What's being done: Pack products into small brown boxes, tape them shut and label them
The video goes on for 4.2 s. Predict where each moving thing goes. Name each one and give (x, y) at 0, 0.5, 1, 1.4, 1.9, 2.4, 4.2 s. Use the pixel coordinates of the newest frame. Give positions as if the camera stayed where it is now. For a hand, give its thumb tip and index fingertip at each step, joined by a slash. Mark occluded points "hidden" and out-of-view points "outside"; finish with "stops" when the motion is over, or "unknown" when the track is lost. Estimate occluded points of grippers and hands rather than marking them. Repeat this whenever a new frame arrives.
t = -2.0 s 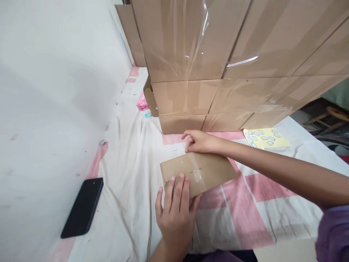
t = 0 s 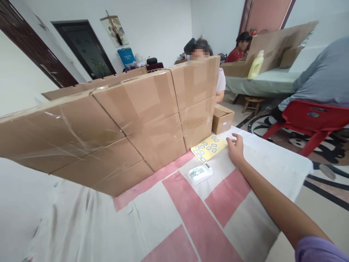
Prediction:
yellow label sheet: (209, 148) (209, 148) (211, 148) (210, 147) (212, 147) (213, 147) (171, 167)
right hand: (228, 136)/(232, 132) (227, 139)/(227, 138) (226, 140)/(225, 138) (226, 140)/(225, 139) (226, 140)/(224, 139) (225, 140)/(224, 139) (52, 199)/(55, 179)

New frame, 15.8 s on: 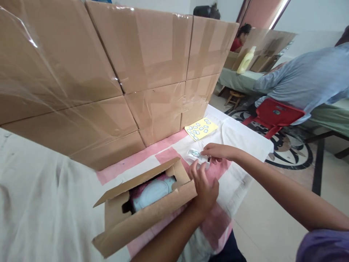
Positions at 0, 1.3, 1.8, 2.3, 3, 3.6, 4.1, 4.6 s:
small brown cardboard box: (145, 206) (145, 206) (145, 206) (145, 206) (153, 210) (149, 203) (152, 199) (156, 200)
strip of clear tape: hidden (215, 161) (214, 163) (231, 180) (155, 202) (155, 197) (158, 194) (169, 198)
left hand: (212, 179)/(207, 165) (208, 168)/(197, 152) (204, 169)/(198, 152) (221, 220)/(232, 213) (152, 225)/(145, 193) (158, 229)/(164, 202) (158, 234)/(165, 208) (157, 236)/(165, 207)
right hand: (200, 156)/(207, 158) (223, 168)/(225, 168) (212, 166)/(217, 170) (226, 177)/(228, 182) (154, 200)/(172, 205) (153, 197)/(165, 203) (155, 197)/(168, 207) (194, 199)/(210, 188)

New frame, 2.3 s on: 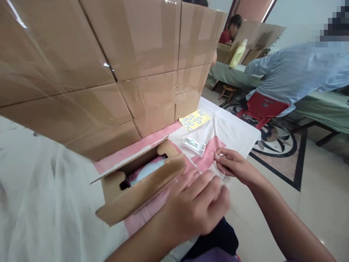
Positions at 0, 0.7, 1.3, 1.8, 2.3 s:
small brown cardboard box: (141, 180) (150, 187) (146, 182) (149, 179) (152, 178)
strip of clear tape: (219, 159) (151, 177) (151, 175) (154, 173) (164, 175)
left hand: (209, 188)/(218, 181) (149, 199)/(142, 174) (154, 200)/(159, 180) (155, 204)/(160, 185) (154, 206)/(161, 184)
right hand: (215, 157)/(218, 162) (150, 176)/(166, 181) (149, 176)/(160, 180) (152, 178)/(164, 183) (187, 178)/(201, 169)

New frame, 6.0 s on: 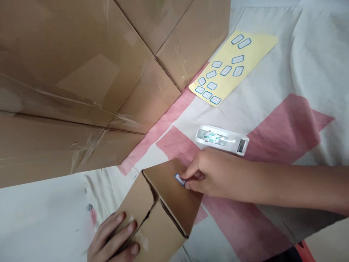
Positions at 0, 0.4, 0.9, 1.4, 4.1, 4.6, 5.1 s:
small brown cardboard box: (155, 211) (156, 221) (154, 226) (151, 236) hidden hidden hidden
right hand: (191, 185)/(197, 195) (200, 187)/(210, 200) unknown

